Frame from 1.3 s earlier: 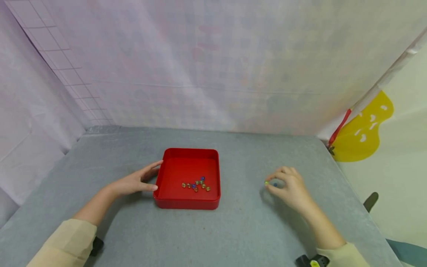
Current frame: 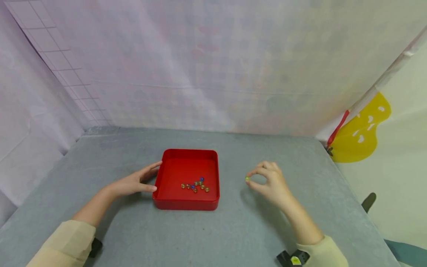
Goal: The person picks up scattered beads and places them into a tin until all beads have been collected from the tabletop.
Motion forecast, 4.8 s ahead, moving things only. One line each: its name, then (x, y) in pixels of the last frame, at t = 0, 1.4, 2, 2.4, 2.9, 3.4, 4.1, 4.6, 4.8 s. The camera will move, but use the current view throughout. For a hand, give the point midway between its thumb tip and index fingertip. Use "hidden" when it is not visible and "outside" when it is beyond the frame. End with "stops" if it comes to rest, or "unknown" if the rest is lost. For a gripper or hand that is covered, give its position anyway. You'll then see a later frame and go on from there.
yellow glass bead: (248, 179) (224, 176) (215, 177) (212, 178) stops
right hand: (253, 178) (230, 176) (221, 177) (218, 178) (216, 178) (215, 178) (217, 178) (219, 179) (220, 180)

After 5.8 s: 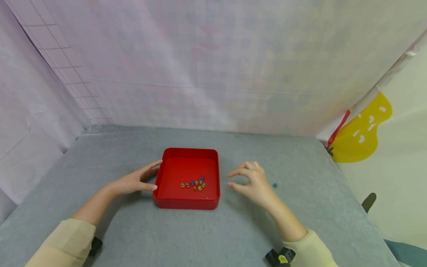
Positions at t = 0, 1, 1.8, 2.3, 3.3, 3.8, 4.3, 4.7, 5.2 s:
right hand: (234, 179) (254, 178) (267, 177) (276, 175) (281, 179) (280, 182) stops

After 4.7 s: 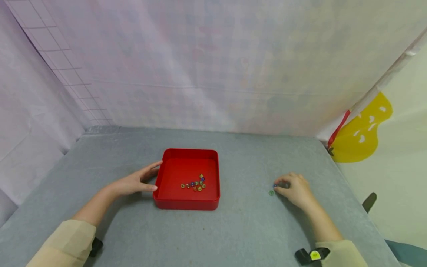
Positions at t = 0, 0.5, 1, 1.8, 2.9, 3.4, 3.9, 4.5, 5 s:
blue glass bead: (275, 185) (275, 185) (274, 183) (272, 182) (267, 179) (259, 179) (252, 180) (241, 180) (232, 180)
right hand: (279, 185) (279, 184) (278, 183) (277, 181) (272, 178) (264, 179) (256, 180) (246, 179) (237, 179)

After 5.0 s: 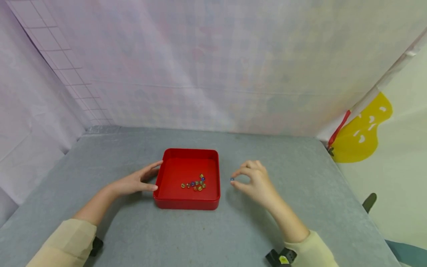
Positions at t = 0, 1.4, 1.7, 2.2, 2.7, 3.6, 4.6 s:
blue glass bead: (232, 179) (213, 185) (211, 186) (209, 186) (209, 195) stops
right hand: (237, 179) (218, 185) (216, 185) (215, 185) (215, 185) (216, 185) (233, 184)

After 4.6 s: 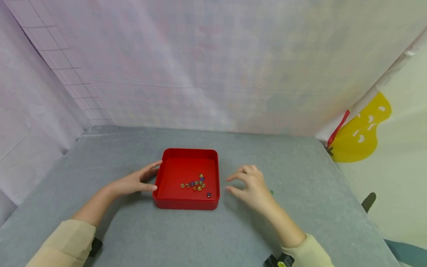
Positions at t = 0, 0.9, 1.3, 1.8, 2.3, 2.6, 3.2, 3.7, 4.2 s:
right hand: (232, 184) (250, 182) (257, 181) (267, 180) (273, 180) (273, 181) (274, 185) (275, 189) (275, 192)

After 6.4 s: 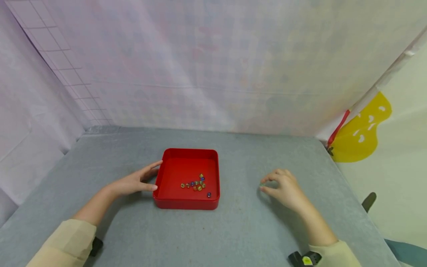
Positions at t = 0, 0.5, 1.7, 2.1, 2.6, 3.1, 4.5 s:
green glass bead: (261, 185) (254, 183) (230, 180) (223, 180) (217, 180) (213, 180) (206, 189)
right hand: (265, 185) (258, 183) (234, 180) (228, 180) (221, 179) (219, 180) unknown

